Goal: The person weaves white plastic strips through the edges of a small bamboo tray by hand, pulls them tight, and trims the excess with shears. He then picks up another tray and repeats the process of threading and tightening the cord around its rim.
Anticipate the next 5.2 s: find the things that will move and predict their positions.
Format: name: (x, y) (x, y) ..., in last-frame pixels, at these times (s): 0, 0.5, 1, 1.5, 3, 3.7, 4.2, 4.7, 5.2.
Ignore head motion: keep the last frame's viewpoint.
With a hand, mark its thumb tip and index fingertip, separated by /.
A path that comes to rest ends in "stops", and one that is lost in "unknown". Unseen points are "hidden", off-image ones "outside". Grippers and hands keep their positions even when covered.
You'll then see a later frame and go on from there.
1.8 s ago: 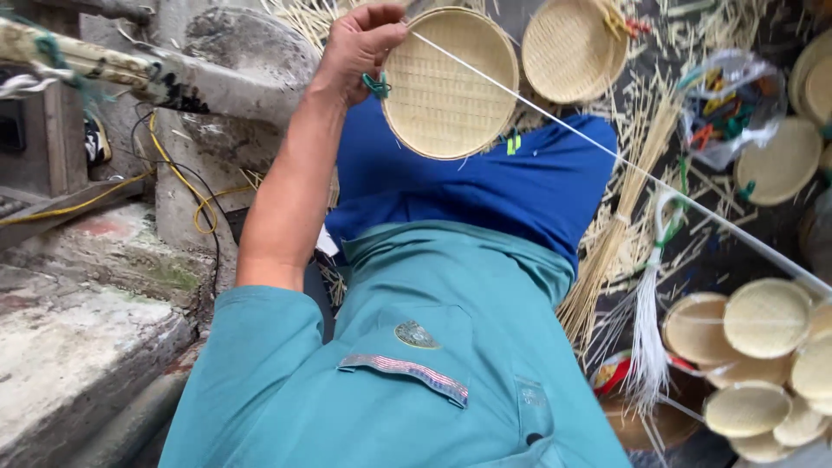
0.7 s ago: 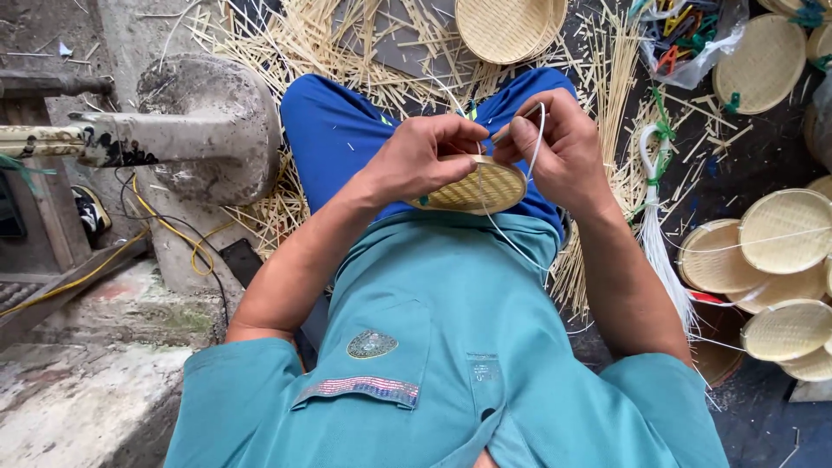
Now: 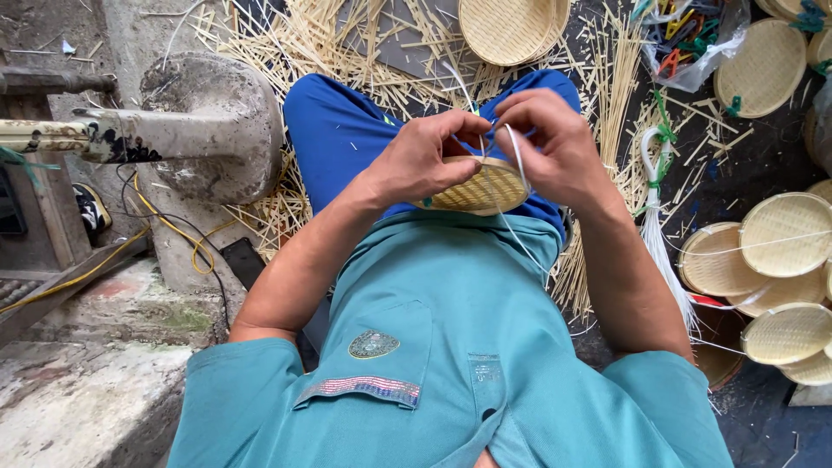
small round bamboo tray with green clip: (471, 186) (460, 159) (438, 119) (444, 117) (452, 182) (466, 169) (467, 159) (471, 186) (483, 187)
white plastic strip: (515, 175) (493, 132) (484, 163) (450, 138) (467, 164) (479, 125) (492, 108) (487, 115) (498, 139)
left hand: (474, 164)/(489, 128) (449, 120)/(457, 92) (394, 78)/(389, 55) (405, 66)/(407, 43) (447, 121)/(455, 106) (465, 108)/(473, 97) (463, 96)/(471, 82) (480, 133)/(491, 122) (496, 149)/(494, 139)
right hand: (499, 135)/(501, 130) (456, 155)/(461, 139) (573, 262)/(583, 255) (495, 175)/(508, 157) (486, 123)/(494, 122) (481, 158)/(503, 159) (495, 154)/(501, 153) (504, 118)/(504, 98) (522, 141)/(503, 132)

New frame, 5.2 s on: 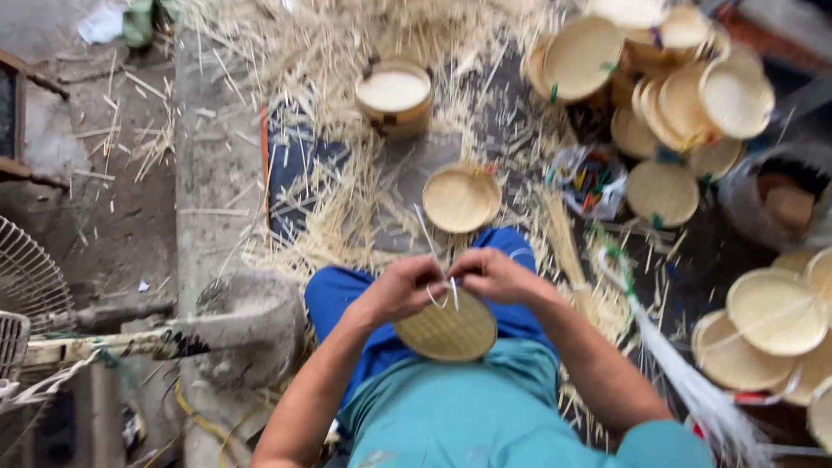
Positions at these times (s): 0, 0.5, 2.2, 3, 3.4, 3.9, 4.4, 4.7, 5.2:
small round bamboo tray with green clip: (446, 324) (449, 316) (433, 335) stops
white plastic strip: (445, 286) (442, 286) (412, 286) (426, 284) (443, 286) (450, 290) (459, 284) (459, 285) (451, 288)
thin bamboo strip: hidden hidden hidden (542, 234) (552, 225) (524, 212) (512, 217) (523, 236) (524, 240)
left hand: (443, 293)/(439, 287) (440, 286)/(439, 276) (407, 292)/(408, 289) (414, 286)/(412, 287) (425, 281)/(419, 288) (433, 281)/(412, 294) (439, 289)/(436, 288) (434, 292)/(437, 285) (425, 294)/(429, 288)

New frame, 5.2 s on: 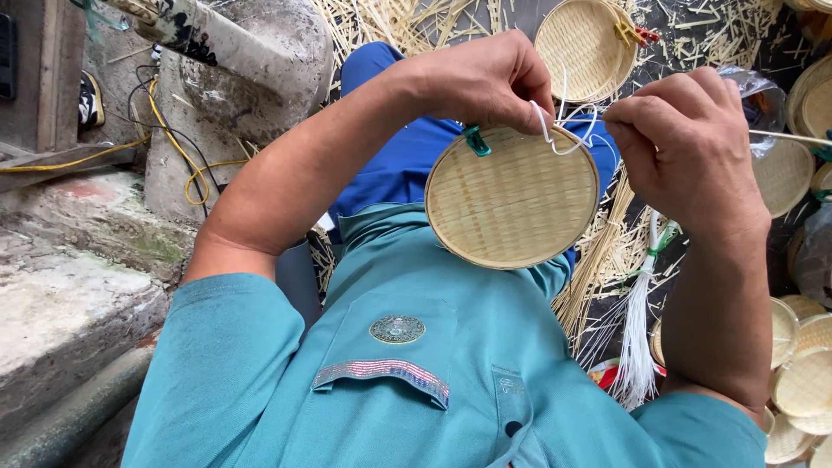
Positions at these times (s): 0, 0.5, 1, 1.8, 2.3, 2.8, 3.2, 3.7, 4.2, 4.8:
white plastic strip: (576, 143) (572, 142) (543, 148) (548, 167) (546, 185) (552, 180) (563, 187) (562, 185) (556, 177) (571, 109)
thin bamboo strip: (734, 130) (734, 160) (680, 213) (712, 211) (728, 196) (698, 210) hidden hidden hidden (715, 207)
right hand: (612, 128)/(619, 122) (595, 134)/(611, 127) (555, 143)/(559, 134) (542, 184)/(558, 181) (535, 239)/(548, 228) (551, 151)/(555, 149) (552, 150)/(557, 142) (554, 148)/(556, 141) (553, 147)/(559, 142) (560, 143)/(571, 135)

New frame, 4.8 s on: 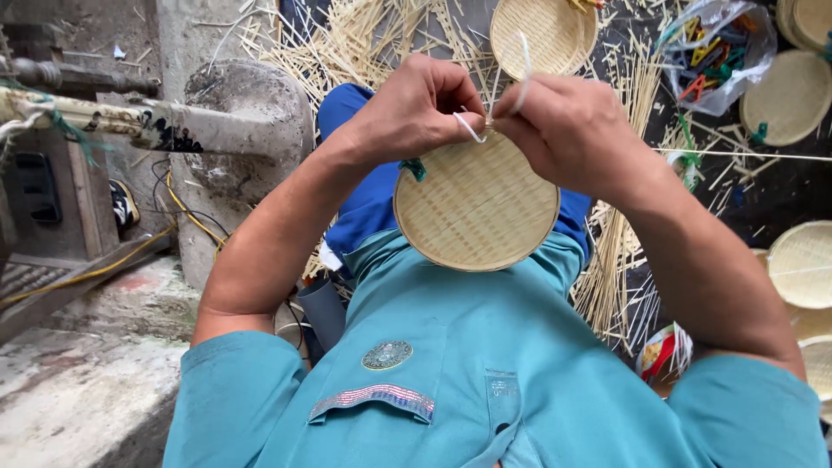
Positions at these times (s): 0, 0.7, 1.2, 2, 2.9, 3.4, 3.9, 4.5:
small round bamboo tray with green clip: (476, 199) (473, 197) (469, 201) (468, 201) (488, 211) (501, 187) (483, 182) (480, 184)
white plastic strip: (499, 91) (500, 99) (496, 99) (446, 194) (532, 67) (532, 187) (558, 134) (554, 152)
thin bamboo strip: (670, 151) (666, 196) (662, 146) (653, 170) (690, 211) hidden hidden (510, 256)
left hand: (480, 126)/(474, 120) (479, 128)/(469, 124) (476, 128)/(467, 125) (477, 126)/(468, 124) (499, 153)/(501, 143) (493, 172)/(494, 157) (470, 207)/(460, 198) (479, 206)/(469, 192)
right hand: (496, 128)/(505, 118) (486, 120)/(499, 116) (466, 173)/(485, 172) (464, 198)/(468, 171) (521, 133)/(526, 128) (513, 178)/(508, 182) (502, 185)/(501, 191) (493, 196)/(494, 202)

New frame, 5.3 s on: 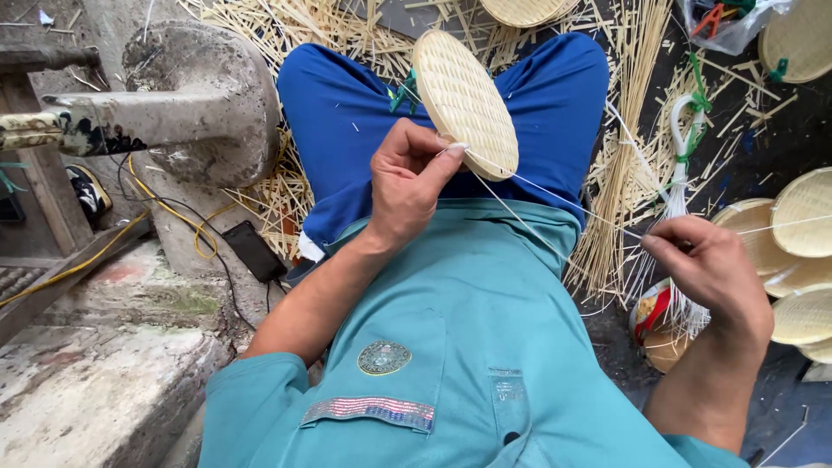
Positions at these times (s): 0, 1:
white plastic strip: (572, 205) (496, 151)
left hand: (459, 155)/(444, 153) (479, 171)/(471, 168)
right hand: (633, 250)/(630, 240) (502, 157)/(504, 158)

